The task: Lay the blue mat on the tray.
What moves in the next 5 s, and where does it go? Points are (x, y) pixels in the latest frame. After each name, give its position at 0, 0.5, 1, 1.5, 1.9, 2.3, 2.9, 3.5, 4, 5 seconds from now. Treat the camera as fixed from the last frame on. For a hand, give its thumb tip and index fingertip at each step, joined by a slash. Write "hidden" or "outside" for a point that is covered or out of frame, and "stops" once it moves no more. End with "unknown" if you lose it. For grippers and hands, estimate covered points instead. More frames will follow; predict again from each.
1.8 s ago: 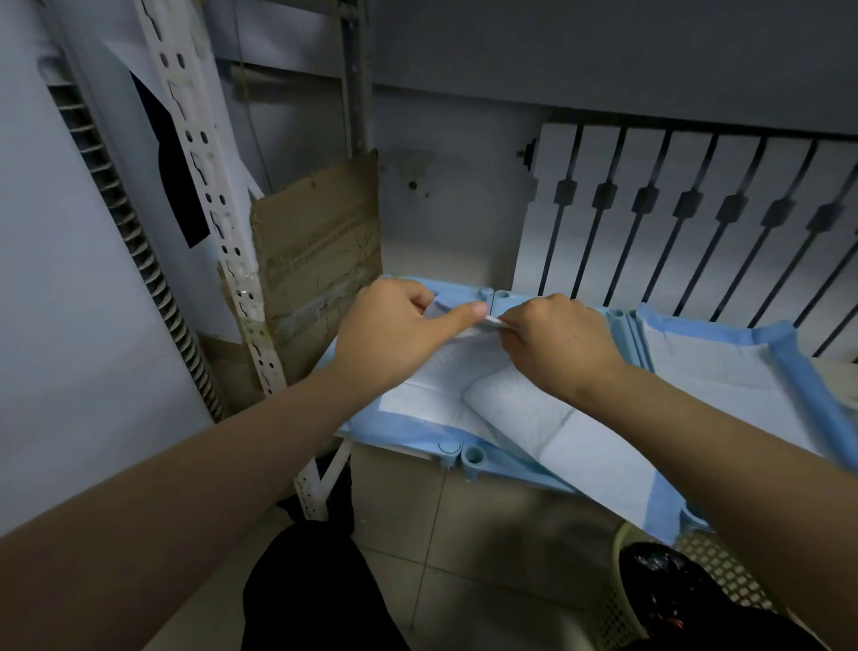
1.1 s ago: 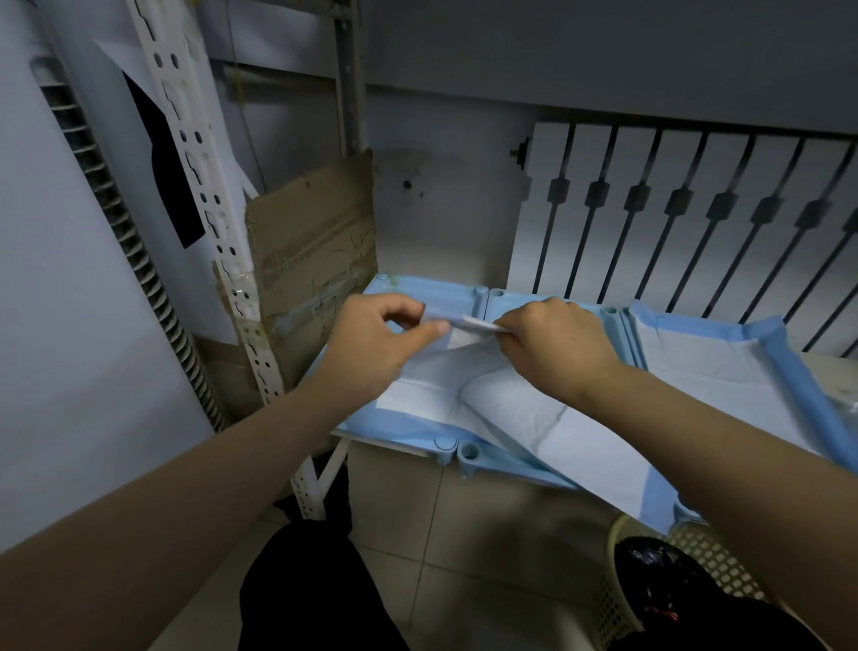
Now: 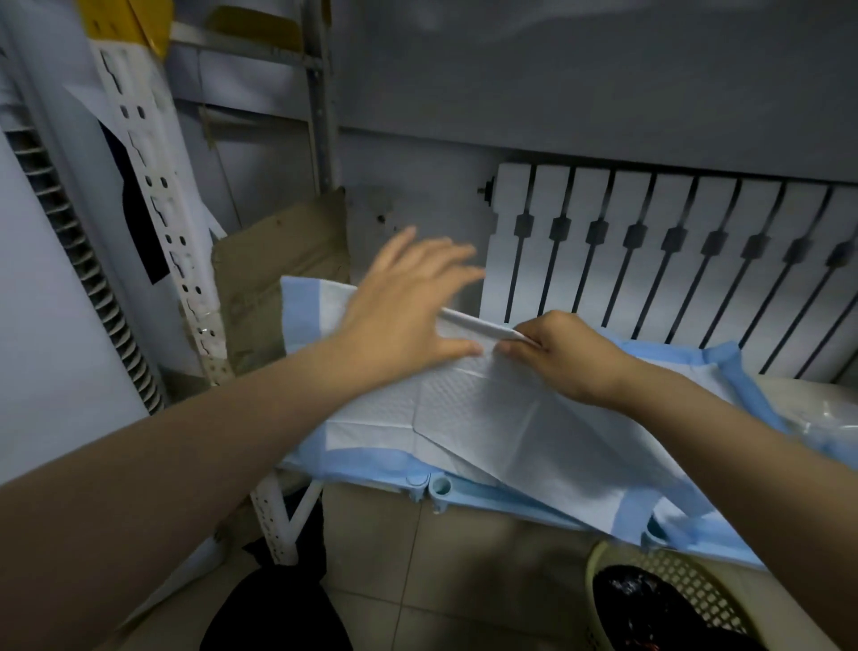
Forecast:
white pad with blue border: (476, 409) (445, 379) (494, 324) (473, 296) (478, 266) (455, 393) (446, 397) (442, 395) (460, 395) (467, 404)
left hand: (484, 346)/(481, 269) (451, 285)/(443, 279) (402, 262)/(403, 261) (381, 190)/(387, 193) (386, 240)/(390, 236) (374, 423)/(384, 418) (389, 454)/(412, 422) (356, 474)/(383, 434) (457, 454)/(462, 394) (499, 448)/(514, 413)
right hand: (499, 341)/(519, 368) (599, 319)/(617, 348) (685, 216)/(690, 258) (634, 219)/(619, 213) (626, 270)/(606, 262) (572, 445)/(554, 434) (431, 452)/(437, 410) (487, 446)/(488, 422) (541, 455)/(542, 436) (534, 473)/(525, 424)

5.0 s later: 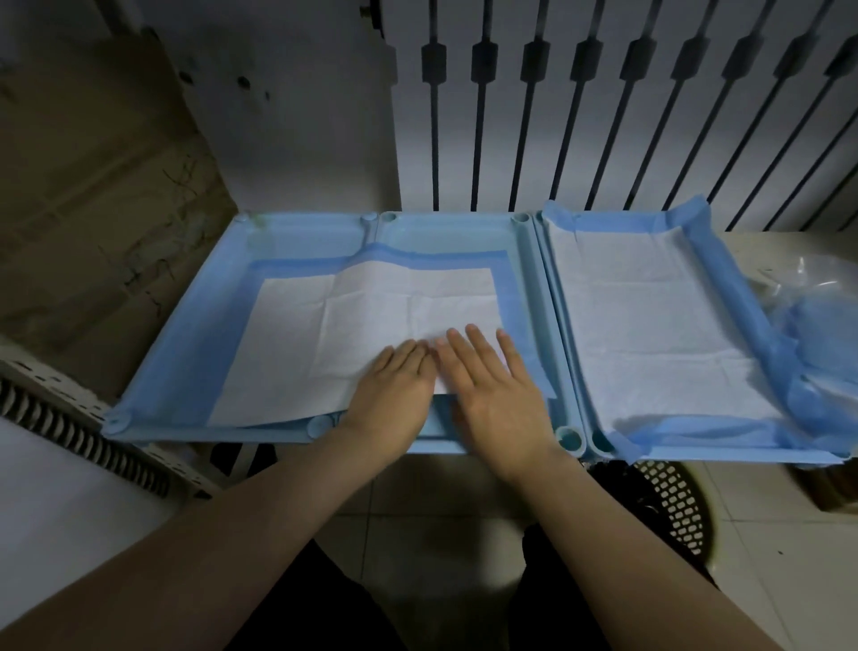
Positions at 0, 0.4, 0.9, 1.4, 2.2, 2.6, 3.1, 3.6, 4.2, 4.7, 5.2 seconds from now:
white pad with blue border: (375, 329) (373, 324) (361, 332) (348, 328) (340, 343) (310, 340) (196, 260) (235, 198) (341, 232) (454, 297) (452, 313)
left hand: (420, 376)/(437, 330) (324, 378)/(344, 327) (284, 378)/(290, 331) (175, 427)/(191, 384) (211, 360)/(243, 361) (182, 266)/(213, 260) outside outside outside outside (321, 146)/(316, 155)
right hand: (465, 398)/(450, 341) (483, 388)/(469, 357) (328, 423)/(331, 358) (348, 408)/(320, 345) (305, 422)/(278, 355) (282, 376)/(307, 336) (390, 120)/(497, 118) outside/(492, 19) outside outside/(673, 17) (582, 155)/(599, 183)

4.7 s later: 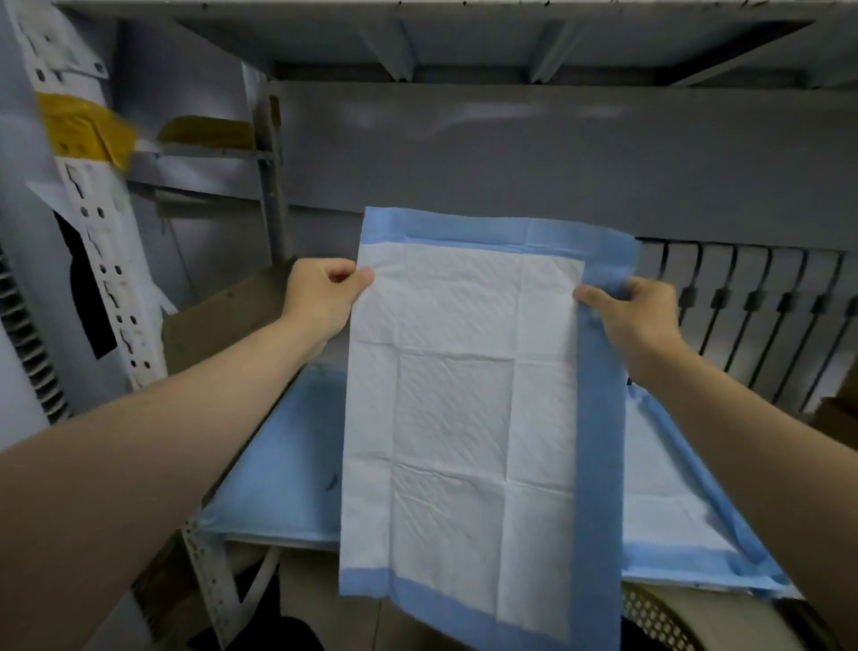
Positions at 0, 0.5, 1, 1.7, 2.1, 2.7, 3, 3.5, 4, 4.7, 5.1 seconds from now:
white pad with blue border: (485, 423) (475, 443) (481, 462) (473, 453) (475, 455) (484, 479) (486, 464) (486, 458) (478, 467) (471, 449) (467, 453)
left hand: (372, 271)/(375, 274) (398, 331)/(396, 337) (417, 394)/(416, 389) (407, 387)/(405, 386) (408, 386)/(407, 384) (416, 383)/(405, 380) (423, 392)/(419, 393) (417, 399)/(417, 394) (410, 406)/(413, 393) (413, 387)/(431, 374) (416, 390)/(428, 377)
right hand: (574, 285)/(584, 302) (556, 348)/(568, 364) (541, 401)/(538, 406) (541, 385)/(537, 378) (539, 384)/(538, 377) (478, 399)/(478, 384) (410, 482)/(373, 482) (415, 483)/(401, 492) (459, 436)/(465, 416) (474, 422)/(484, 402) (473, 415)/(489, 397)

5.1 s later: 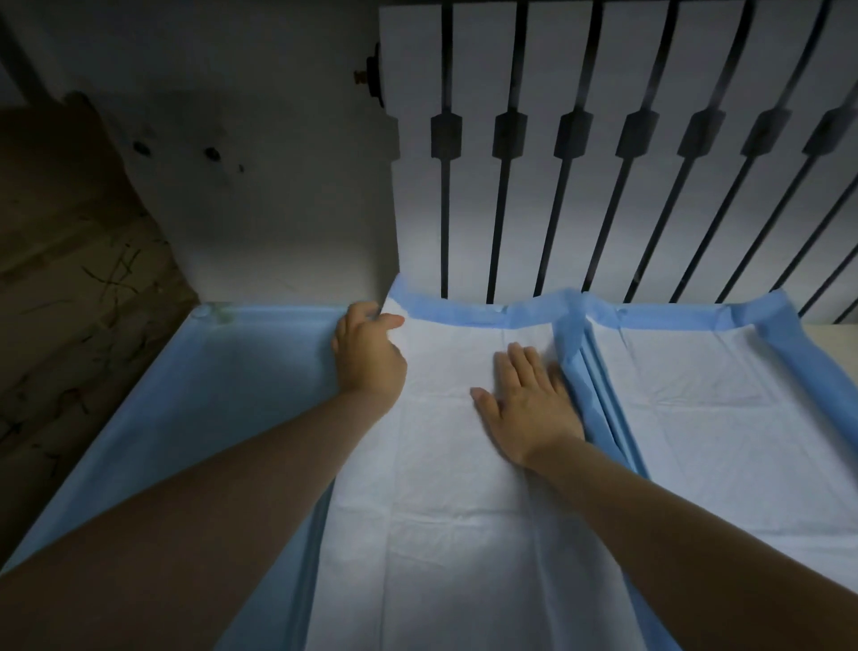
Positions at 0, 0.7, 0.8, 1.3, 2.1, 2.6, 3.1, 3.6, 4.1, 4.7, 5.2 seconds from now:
white pad with blue border: (469, 450) (469, 456) (470, 459) (468, 458) (468, 466) (469, 478) (472, 487) (489, 488) (487, 490) (486, 516) (492, 536)
left hand: (375, 347)/(397, 320) (440, 370)/(412, 331) (440, 370)/(412, 331) (441, 371)/(413, 332) (440, 374)/(409, 336) (396, 443)/(383, 418) (397, 455)/(387, 419) (378, 469)/(377, 437) (353, 617)/(355, 575) (351, 614)/(358, 575) outside
right hand: (477, 385)/(503, 346) (469, 378)/(494, 340) (440, 372)/(453, 335) (480, 360)/(522, 327) (485, 423)/(532, 374) (483, 431)/(532, 381) (432, 453)/(425, 403) (427, 608)/(396, 540) (424, 613)/(379, 551) outside outside

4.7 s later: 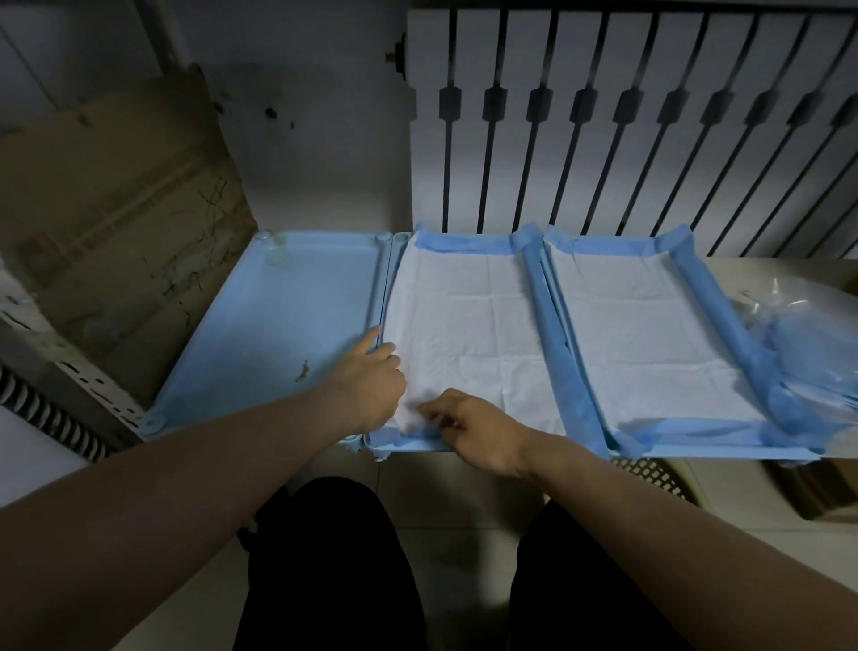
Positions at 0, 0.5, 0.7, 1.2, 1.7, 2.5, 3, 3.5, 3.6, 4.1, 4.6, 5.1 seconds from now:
left hand: (389, 394)/(390, 382) (412, 416)/(397, 416) (407, 413)/(398, 412) (446, 397)/(416, 392) (464, 404)/(424, 357) (457, 336)/(441, 319) (465, 303)/(442, 274) (457, 289)/(433, 272) (458, 278)/(430, 258) (465, 276)/(429, 252) (461, 278)/(433, 255) (458, 332)/(444, 300)
right hand: (443, 428)/(415, 410) (452, 414)/(456, 433) (529, 397)/(532, 417) (507, 379)/(511, 395) (527, 401)/(533, 395) (473, 322)/(482, 294) (469, 308)/(481, 280) (467, 283)/(488, 259) (466, 283)/(487, 261) (470, 274)/(487, 255) (472, 309)/(503, 283) (480, 321)/(510, 286)

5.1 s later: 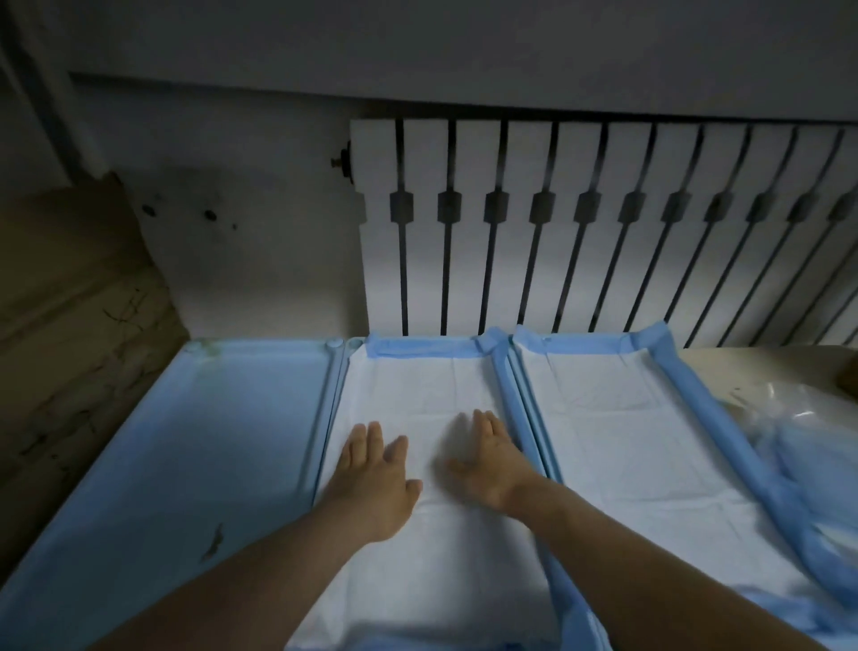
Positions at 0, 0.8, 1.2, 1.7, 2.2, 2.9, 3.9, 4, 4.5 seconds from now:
clear plastic bag: (807, 450) (807, 450) (796, 472) (768, 345) (493, 381) (430, 400) (263, 365) (292, 359) (543, 376)
folded blue pad: (821, 470) (821, 470) (810, 482) (804, 366) (513, 400) (447, 435) (443, 496) (438, 530) (438, 530)
left hand: (417, 471)/(401, 426) (716, 520)/(687, 480) (731, 546)/(708, 518) (822, 440)/(712, 442) (502, 427)/(499, 417) (345, 454)/(357, 443) (145, 422)/(157, 418) (167, 412)/(199, 403) (475, 409)/(474, 408)
right hand: (443, 456)/(478, 405) outside outside outside (762, 494)/(708, 466) (532, 472)/(530, 487) (497, 500)/(536, 472) (476, 480)/(538, 460) (624, 500)/(639, 460)

